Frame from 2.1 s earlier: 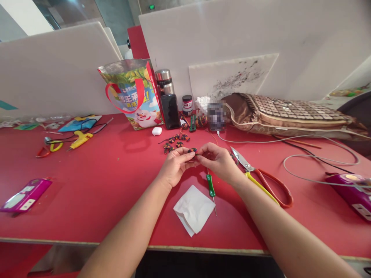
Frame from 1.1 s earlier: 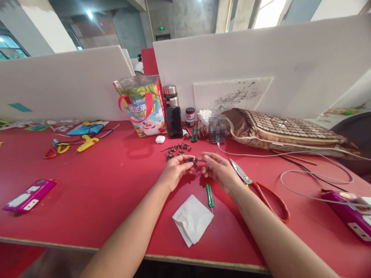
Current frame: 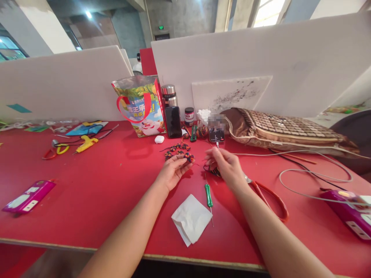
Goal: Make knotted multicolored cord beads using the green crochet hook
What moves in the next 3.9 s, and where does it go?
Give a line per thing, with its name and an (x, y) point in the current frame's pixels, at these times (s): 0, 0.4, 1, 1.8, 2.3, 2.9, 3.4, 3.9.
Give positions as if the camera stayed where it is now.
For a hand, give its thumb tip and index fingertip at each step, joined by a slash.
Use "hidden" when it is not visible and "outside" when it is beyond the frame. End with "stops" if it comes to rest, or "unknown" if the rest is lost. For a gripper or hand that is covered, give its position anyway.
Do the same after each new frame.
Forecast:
multicolored knotted cord bead: (188, 158) (201, 165) (198, 165) (200, 166) (198, 165) stops
left hand: (188, 160)/(184, 157) (201, 168)/(195, 165) (199, 168)/(198, 162) (202, 168)/(197, 165) (202, 168)/(195, 163) (203, 166)/(197, 161) (197, 163)/(192, 161) (197, 163)/(194, 163)
right hand: (213, 147)/(207, 154) (203, 154)/(197, 156) (209, 150)/(206, 153) (204, 156)/(196, 151) (198, 162)/(198, 161) (201, 166)/(198, 166) (200, 162)/(202, 166) (197, 163)/(201, 167)

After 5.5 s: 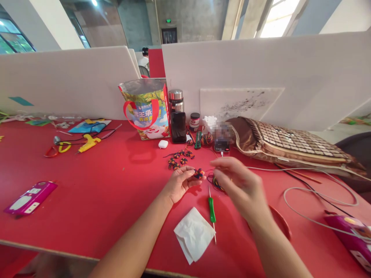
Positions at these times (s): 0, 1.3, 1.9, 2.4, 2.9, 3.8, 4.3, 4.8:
multicolored knotted cord bead: (198, 174) (200, 180) (200, 176) (197, 176) (201, 176) (201, 176) (205, 178) (206, 179)
left hand: (197, 172)/(194, 171) (202, 177)/(199, 177) (201, 176)/(197, 172) (197, 172)/(197, 168) (203, 175)/(204, 171) (202, 178)/(203, 170) (205, 181)/(208, 178) (208, 186)/(208, 188)
right hand: (214, 172)/(210, 167) (203, 177)/(199, 179) (201, 176)/(202, 179) (199, 177)/(200, 181) (204, 172)/(205, 180) (201, 174)/(203, 180) (206, 169)/(207, 176) (205, 171)/(207, 178)

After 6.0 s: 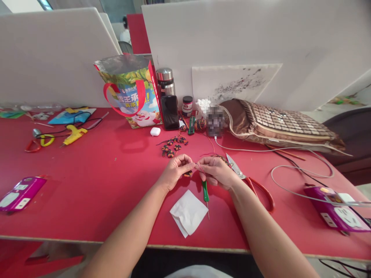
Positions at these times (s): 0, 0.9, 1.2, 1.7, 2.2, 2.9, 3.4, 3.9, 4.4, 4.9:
multicolored knotted cord bead: (189, 172) (195, 171) (194, 163) (198, 165) (191, 166) (193, 167) (194, 165) (195, 165) (198, 162) (199, 157)
left hand: (198, 164)/(191, 166) (198, 165)/(189, 165) (195, 163)/(187, 162) (199, 167)/(197, 165) (189, 161)/(194, 161) (192, 160)/(191, 164) (191, 159)/(190, 163) (190, 160)/(189, 163) (190, 159)/(190, 163) (187, 158)/(186, 161)
right hand: (196, 165)/(198, 170) (195, 162)/(200, 169) (195, 164)/(199, 169) (197, 158)/(196, 157) (190, 165)/(192, 165) (194, 165)/(193, 166) (195, 163)/(192, 155) (203, 154)/(200, 154) (207, 151)/(202, 150) (210, 149)/(204, 148)

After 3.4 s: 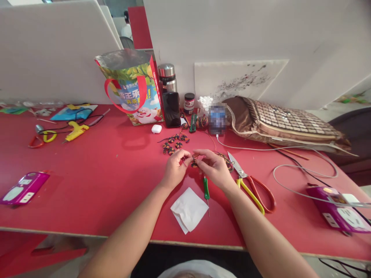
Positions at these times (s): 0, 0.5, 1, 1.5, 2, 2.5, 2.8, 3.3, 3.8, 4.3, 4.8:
multicolored knotted cord bead: (195, 162) (195, 163) (199, 160) (200, 155) (196, 158) (200, 157) (196, 160) (197, 161) (195, 161) stops
left hand: (192, 157)/(191, 160) (191, 157)/(190, 161) (191, 156)/(191, 161) (188, 155)/(187, 159) (190, 152)/(185, 155) (187, 151)/(184, 158) (183, 149)/(184, 153) (199, 159)/(193, 170) (195, 157)/(190, 164) (196, 156)/(190, 165) (193, 154)/(188, 162)
right hand: (196, 161)/(193, 153) (204, 152)/(201, 151) (208, 149)/(204, 148) (211, 146)/(205, 145) (199, 153)/(195, 157) (201, 156)/(204, 158) (198, 159)/(201, 162) (198, 157)/(202, 163) (199, 161)/(203, 166) (201, 159)/(203, 164) (201, 157)/(203, 161)

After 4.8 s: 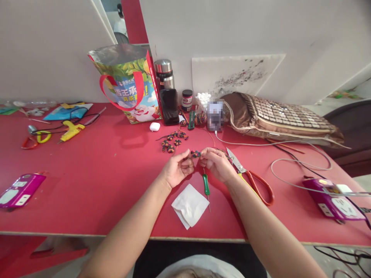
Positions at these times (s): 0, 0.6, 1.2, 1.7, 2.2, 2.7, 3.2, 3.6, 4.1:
left hand: (193, 150)/(188, 159) (195, 153)/(194, 164) (194, 154)/(193, 154) (194, 155)/(187, 154) (192, 152)/(192, 154) (193, 160)/(194, 160) (194, 161)/(193, 162) (192, 155)/(192, 158) (193, 155)/(194, 157)
right hand: (201, 153)/(203, 157) (200, 154)/(201, 156) (202, 156)/(196, 153) (200, 155)/(199, 158) (196, 158)/(194, 162) (196, 157)/(194, 160) (197, 154)/(196, 159) stops

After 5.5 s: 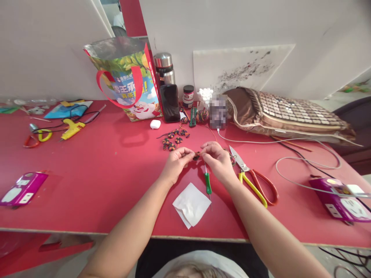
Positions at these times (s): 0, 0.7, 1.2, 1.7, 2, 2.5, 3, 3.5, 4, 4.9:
multicolored knotted cord bead: (196, 157) (197, 155) (199, 157) (194, 153) (191, 150) (197, 156) (197, 151) (196, 156) stops
left hand: (198, 154)/(193, 157) (197, 154)/(193, 158) (196, 156)/(193, 161) (203, 156)/(203, 159) (199, 153)/(198, 159) (197, 151)/(194, 152) (197, 154)/(190, 151) (196, 153)/(191, 153) (192, 151)/(189, 152) (194, 154)/(193, 149)
right hand: (203, 154)/(202, 157) (208, 144)/(211, 151) (209, 143)/(214, 152) (213, 140)/(209, 136) (197, 153)/(196, 152) (198, 155)/(199, 155) (197, 153)/(198, 150) (196, 154)/(199, 156) (198, 152)/(198, 152) (205, 143)/(199, 142)

